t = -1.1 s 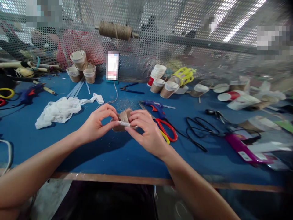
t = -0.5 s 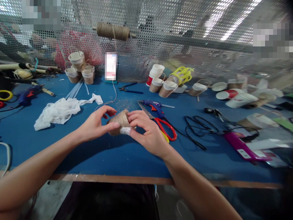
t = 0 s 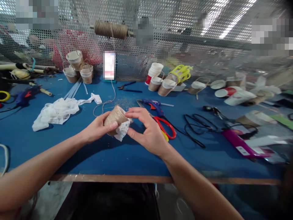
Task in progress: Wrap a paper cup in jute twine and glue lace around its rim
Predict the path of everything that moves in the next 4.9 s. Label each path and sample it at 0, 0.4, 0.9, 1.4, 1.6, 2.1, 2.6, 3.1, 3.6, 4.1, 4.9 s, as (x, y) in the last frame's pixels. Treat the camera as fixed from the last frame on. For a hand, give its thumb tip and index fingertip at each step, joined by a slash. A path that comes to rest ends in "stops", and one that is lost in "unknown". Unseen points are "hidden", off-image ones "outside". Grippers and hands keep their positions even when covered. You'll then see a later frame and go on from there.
twine-wrapped paper cup: (116, 120) (113, 117) (115, 118) (116, 117) (119, 114) (115, 114) (116, 118) (114, 121) stops
white lace strip: (122, 130) (120, 124) (121, 122) (124, 118) (125, 118) (119, 121) (120, 130) (117, 133) (116, 129) stops
blue hot glue gun: (153, 106) (153, 106) (153, 106) (153, 106) (153, 106) (153, 106) (155, 103) (157, 114) (157, 122) (156, 122) (155, 120)
left hand: (120, 122)/(121, 116) (117, 114)/(116, 112) (113, 110)/(121, 114) (119, 115)/(120, 112) (125, 119)/(121, 112) (123, 119)/(116, 111) (124, 129)/(119, 111) (120, 129)/(115, 115) (118, 125)/(112, 115) (119, 126)/(112, 115) (119, 128)/(115, 116)
right hand: (127, 127)/(127, 119) (127, 123)/(130, 125) (124, 126)/(127, 132) (123, 124)/(124, 128) (123, 122)/(124, 126) (147, 103)/(146, 110) (153, 106)/(154, 106) (146, 123)/(147, 123) (146, 128)/(147, 127) (146, 128)/(147, 128) (144, 128)/(149, 132)

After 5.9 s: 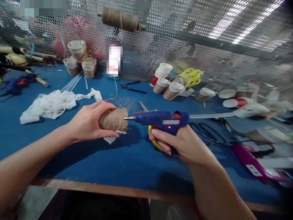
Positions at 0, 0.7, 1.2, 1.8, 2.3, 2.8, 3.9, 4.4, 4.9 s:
twine-wrapped paper cup: (114, 120) (114, 119) (113, 116) (114, 120) (113, 123) (112, 126) (111, 110) (112, 117) (112, 118)
white lace strip: (113, 137) (113, 137) (111, 135) (114, 135) (120, 136) (117, 141) (108, 137) (114, 134) (115, 135)
blue hot glue gun: (162, 120) (161, 120) (158, 122) (163, 122) (164, 122) (164, 133) (153, 121) (162, 120) (161, 124)
left hand: (118, 133)/(116, 110) (119, 132)/(115, 110) (117, 129)/(113, 106) (119, 132)/(115, 113) (119, 136)/(116, 116) (116, 141)/(117, 121) (117, 122)/(110, 101) (120, 127)/(113, 114) (120, 129)/(114, 116)
right hand: (149, 129)/(152, 137) (149, 130)/(155, 141) (148, 131)/(154, 142) (148, 129)/(157, 141) (149, 130)/(154, 138) (149, 135)/(151, 134) (147, 130)/(148, 138) (150, 129)/(148, 132) (148, 132)/(148, 137)

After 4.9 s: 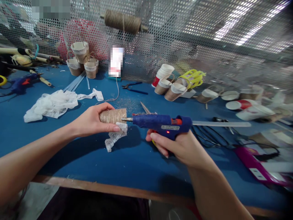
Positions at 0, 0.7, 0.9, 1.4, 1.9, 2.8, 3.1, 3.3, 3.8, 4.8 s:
twine-wrapped paper cup: (114, 118) (114, 117) (113, 116) (114, 116) (116, 123) (116, 118) (116, 118) (116, 117) (118, 118) (129, 124)
white lace strip: (116, 135) (117, 134) (118, 132) (115, 137) (112, 144) (116, 138) (116, 138) (117, 137) (121, 137) (124, 126)
blue hot glue gun: (162, 124) (164, 124) (165, 125) (163, 123) (165, 118) (168, 104) (163, 107) (167, 112) stops
left hand: (121, 129)/(115, 116) (121, 128)/(116, 117) (121, 125)/(116, 116) (121, 129)/(115, 112) (122, 136)/(118, 113) (122, 129)/(117, 112) (123, 129)/(117, 112) (122, 127)/(116, 112) (125, 130)/(118, 111) (116, 123)/(113, 126)
right hand: (148, 133)/(149, 137) (149, 133)/(150, 137) (149, 134)/(149, 138) (149, 131)/(150, 137) (151, 125)/(150, 132) (163, 107)/(164, 107) (162, 108)/(165, 110) (143, 120)/(139, 115) (129, 130)/(128, 128) (134, 130)/(136, 134)

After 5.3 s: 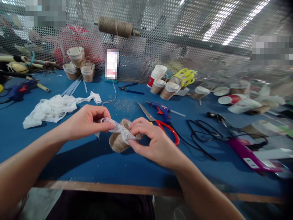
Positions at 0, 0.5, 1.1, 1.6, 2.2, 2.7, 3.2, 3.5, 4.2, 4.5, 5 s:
twine-wrapped paper cup: (122, 138) (120, 145) (117, 149) (115, 153) (120, 131) (124, 127) (120, 124) (119, 124) (122, 125) (123, 125) (125, 127)
white lace strip: (121, 130) (121, 134) (120, 140) (119, 144) (128, 124) (125, 125) (125, 119) (125, 119) (128, 122) (129, 124) (132, 127)
left hand: (115, 124)/(108, 128) (116, 126)/(108, 129) (117, 126)/(109, 130) (117, 132)/(107, 134) (114, 114)/(112, 113) (127, 141)/(125, 112) (125, 133)/(121, 113) (122, 133)/(120, 110) (118, 133)/(123, 112) (116, 132)/(125, 114) (115, 131)/(130, 116)
right hand: (129, 139)/(132, 143) (130, 146)/(132, 146) (128, 152)/(132, 153) (128, 157)/(133, 158) (131, 136)/(133, 136) (128, 133)/(130, 134) (132, 135)/(124, 131) (129, 138)/(123, 130) (129, 139)/(122, 130) (131, 135)/(124, 125) (136, 128)/(128, 120)

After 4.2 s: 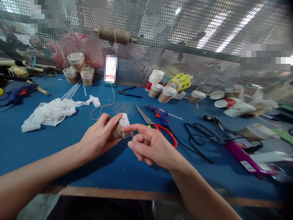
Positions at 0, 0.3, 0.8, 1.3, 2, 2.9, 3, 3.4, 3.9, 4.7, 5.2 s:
twine-wrapped paper cup: (120, 128) (121, 129) (123, 130) (122, 130) (120, 130) (120, 131) (121, 131) (123, 128) (114, 127) (114, 134) (116, 131)
white lace strip: (125, 125) (127, 127) (130, 130) (128, 130) (127, 126) (127, 124) (127, 123) (128, 121) (119, 124) (117, 122) (116, 118)
left hand: (117, 136)/(121, 115) (114, 136)/(123, 118) (113, 134)/(127, 119) (116, 136)/(124, 116) (124, 141)/(122, 118) (125, 132)/(127, 126) (122, 129)/(127, 128) (121, 127)/(123, 122) (119, 129)/(120, 124) (118, 117)/(116, 119) (117, 116)/(122, 126)
right hand: (126, 142)/(120, 133) (128, 138)/(122, 128) (133, 131)/(125, 124) (140, 121)/(132, 113) (130, 125)/(128, 123) (144, 116)/(131, 122) (136, 121)/(131, 125) (131, 126)/(132, 128) (123, 133)/(120, 131) (126, 134)/(124, 132) (148, 110)/(148, 109)

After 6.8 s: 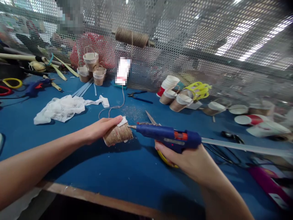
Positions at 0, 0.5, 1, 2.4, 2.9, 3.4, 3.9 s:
twine-wrapped paper cup: (118, 133) (118, 133) (118, 133) (117, 134) (116, 137) stops
left hand: (124, 116)/(126, 132) (125, 118)/(126, 132) (125, 118)/(123, 131) (126, 119)/(125, 132) (126, 119)/(126, 137) (127, 119)/(127, 139) (126, 120)/(127, 139)
right hand: (154, 142)/(158, 147) (155, 142)/(160, 150) (155, 144)/(151, 137) (157, 145)/(156, 146) (156, 146)/(162, 153) (156, 148)/(161, 155) (156, 149)/(158, 155)

